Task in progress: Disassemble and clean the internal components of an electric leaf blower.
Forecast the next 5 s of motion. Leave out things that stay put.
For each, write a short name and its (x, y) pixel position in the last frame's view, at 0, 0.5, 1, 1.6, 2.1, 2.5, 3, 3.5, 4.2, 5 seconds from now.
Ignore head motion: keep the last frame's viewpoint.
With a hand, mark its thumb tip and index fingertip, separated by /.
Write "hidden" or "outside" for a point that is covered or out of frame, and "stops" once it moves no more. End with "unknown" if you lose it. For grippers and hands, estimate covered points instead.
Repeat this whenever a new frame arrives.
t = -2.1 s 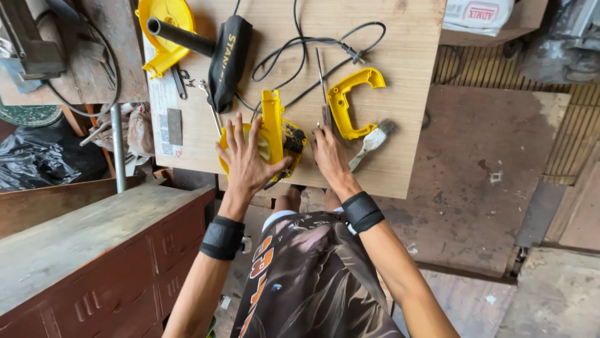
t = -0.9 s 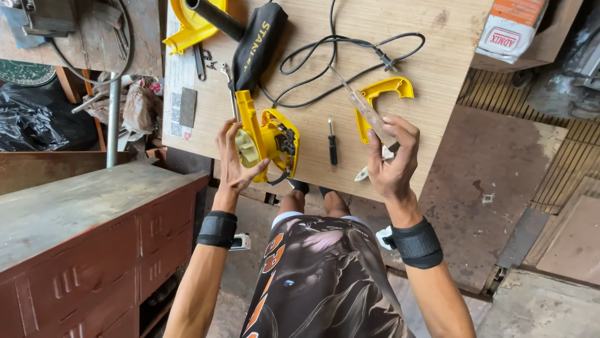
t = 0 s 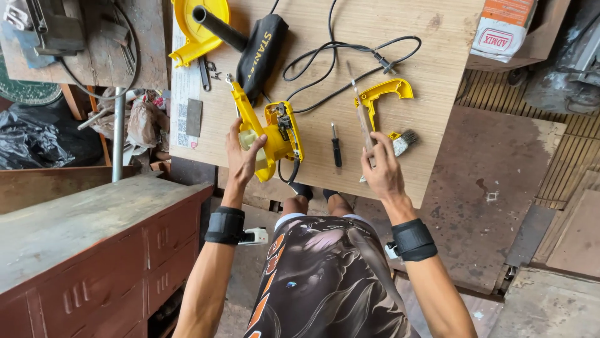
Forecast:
yellow leaf blower motor body: (268, 139) (277, 137) (282, 143) (282, 132) (289, 126) (289, 118) (300, 123) (270, 128) (243, 125) (234, 122)
pale plastic fan impeller: (249, 143) (261, 142) (275, 155) (284, 145) (289, 135) (292, 125) (316, 125) hidden hidden hidden
long screwdriver with brown handle: (361, 113) (350, 112) (329, 114) (329, 114) hidden hidden hidden hidden hidden hidden
left hand: (264, 139)/(238, 119) (281, 132)/(245, 119) (270, 133)/(255, 125) (266, 130)/(266, 119) (273, 120)/(286, 119) (259, 118)/(272, 111) (278, 129)/(289, 115) (260, 156)/(253, 113) (236, 138)/(226, 109) (227, 127)/(224, 106)
right hand: (362, 153)/(371, 152) (351, 156)/(355, 144) (325, 163)/(314, 127) (276, 175)/(298, 118) (271, 170)/(295, 120) (284, 154)/(298, 126) (304, 146)/(322, 127) (274, 156)/(305, 141) (249, 138)/(266, 132) (233, 135)/(251, 134)

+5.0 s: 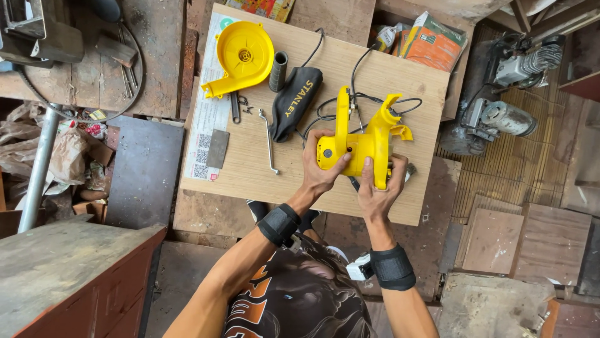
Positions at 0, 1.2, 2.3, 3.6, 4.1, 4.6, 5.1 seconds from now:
yellow leaf blower motor body: (360, 150) (375, 150) (391, 148) (378, 148) (373, 148) stops
left hand: (349, 154)/(332, 137) (339, 164)/(348, 136) (367, 197)/(367, 139) (347, 183)/(341, 130) (358, 154)/(346, 133) (358, 149)/(344, 136) (360, 159)/(342, 133)
right hand: (366, 161)/(379, 160) (385, 170)/(401, 163) (422, 169)/(412, 149) (397, 155)/(402, 156) (381, 155)/(391, 160) (375, 161)/(387, 167) (381, 160)/(390, 166)

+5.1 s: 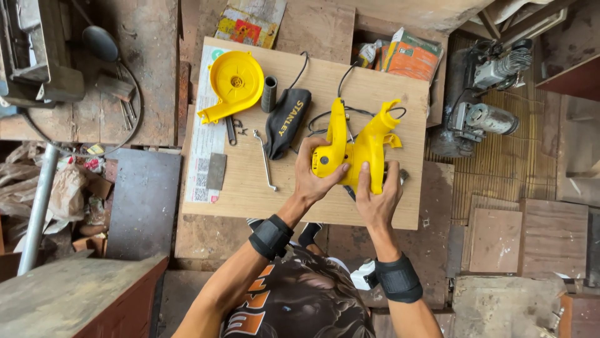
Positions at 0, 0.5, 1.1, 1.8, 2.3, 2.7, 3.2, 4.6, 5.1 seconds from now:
yellow leaf blower motor body: (354, 155) (334, 138) (337, 153) (331, 174) (317, 170) (314, 167) (314, 167) (315, 174) (321, 169)
pale plastic fan impeller: hidden (353, 155) (338, 169) (331, 182) (316, 180) (312, 176) (314, 176) stops
left hand: (346, 166)/(326, 144) (309, 147)/(312, 133) (303, 148)/(318, 140) (312, 170)/(322, 170) (309, 170)/(297, 166) (303, 163)/(300, 164) (306, 164)/(303, 170) (301, 164)/(294, 157) (322, 172)/(300, 171)
right hand: (365, 165)/(374, 170) (346, 187)/(368, 158) (318, 190)/(355, 133) (319, 201)/(339, 164) (307, 197)/(323, 162) (299, 193)/(324, 155) (300, 190)/(324, 160) (318, 168)/(325, 167) (319, 160)/(323, 172)

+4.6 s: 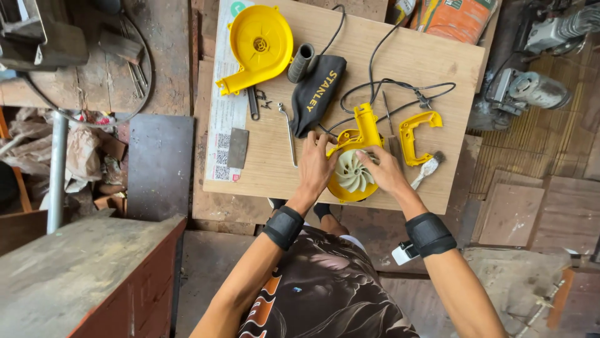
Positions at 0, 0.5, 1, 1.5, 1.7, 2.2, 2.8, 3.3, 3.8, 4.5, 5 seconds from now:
pale plastic fan impeller: (354, 171) (354, 166) (358, 164) (313, 144) (302, 150) (313, 170) (347, 192) (467, 202) (505, 236) (447, 248) (431, 248)
white-handled paintbrush: (427, 170) (427, 170) (427, 170) (427, 170) (427, 170) (427, 170) (428, 174) (498, 247) (539, 262) (516, 237) (499, 293)
left hand: (339, 151)/(332, 141) (363, 162)/(336, 156) (368, 152)/(344, 149) (312, 134)/(300, 135) (298, 144)/(288, 141) (310, 180)/(300, 162) (338, 207)/(320, 179) (467, 220)/(458, 194) (501, 258)/(496, 224) (453, 267)/(440, 236) (439, 266)/(426, 233)
right hand: (358, 154)/(363, 151) (359, 144)/(360, 157) (369, 138)/(361, 145) (394, 177)/(398, 168) (387, 180)/(396, 168) (402, 177)/(410, 171) (429, 194)/(429, 182) (521, 285)/(551, 286) (569, 304)/outside (546, 270)/(565, 280) (520, 332)/outside

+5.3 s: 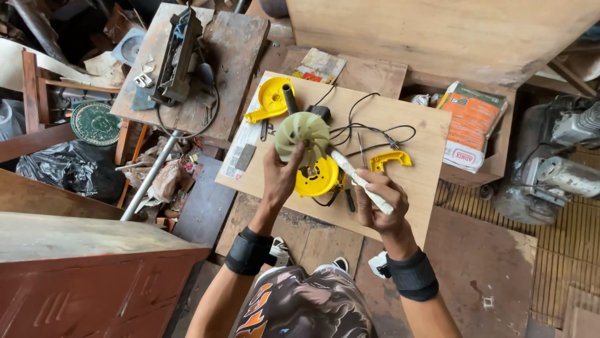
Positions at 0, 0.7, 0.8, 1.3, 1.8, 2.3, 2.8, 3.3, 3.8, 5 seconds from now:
pale plastic fan impeller: (302, 139) (304, 141) (301, 140) (304, 140) (301, 135) (323, 136) (320, 131) (323, 127) (336, 149) (342, 151)
white-handled paintbrush: (358, 178) (346, 174) (346, 174) (342, 178) (350, 186) (363, 180) (358, 174) (381, 163) (365, 163) (382, 171)
left hand: (303, 146)/(303, 137) (307, 146)/(308, 141) (306, 145)/(305, 139) (307, 142)/(301, 132) (306, 137)/(295, 124) (329, 144)/(321, 127) (324, 138)/(314, 131) (319, 133)/(304, 106) (321, 139)/(337, 133) (314, 134)/(353, 157)
right hand: (357, 184)/(374, 183) (341, 186)/(356, 184) (342, 187)/(356, 184) (338, 190)/(353, 192) (347, 198)/(361, 195) (362, 186)/(380, 186) (355, 184)/(371, 183) (380, 159)/(388, 151) (356, 164)/(359, 155) (382, 175)/(402, 165)

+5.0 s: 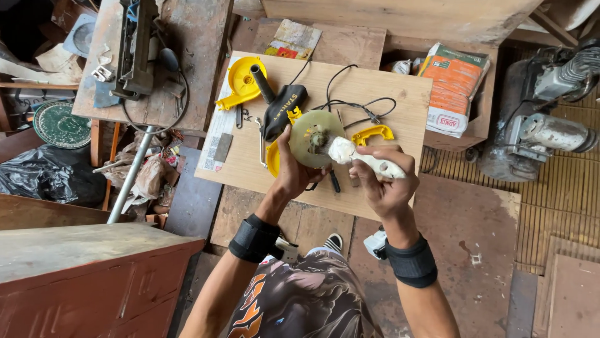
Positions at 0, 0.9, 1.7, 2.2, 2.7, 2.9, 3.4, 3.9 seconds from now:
pale plastic fan impeller: (317, 139) (337, 153) (318, 142) (290, 131) (253, 119) (253, 116) (273, 102) (253, 123)
white-handled paintbrush: (358, 158) (376, 165) (346, 165) (313, 152) (284, 138) (271, 138) (305, 126) (350, 156)
left hand: (285, 126)/(330, 144) (319, 141)/(347, 158) (290, 129)/(332, 151) (261, 117)/(307, 141) (221, 102)/(270, 120) (222, 97)/(270, 113) (242, 90)/(288, 102) (224, 121)/(262, 122)
right hand: (358, 164)/(377, 151) (381, 162)/(392, 164) (336, 169)/(350, 160) (308, 155)/(320, 149) (280, 141)/(295, 132) (265, 139)/(282, 129) (300, 127)/(308, 118) (346, 181)/(341, 158)

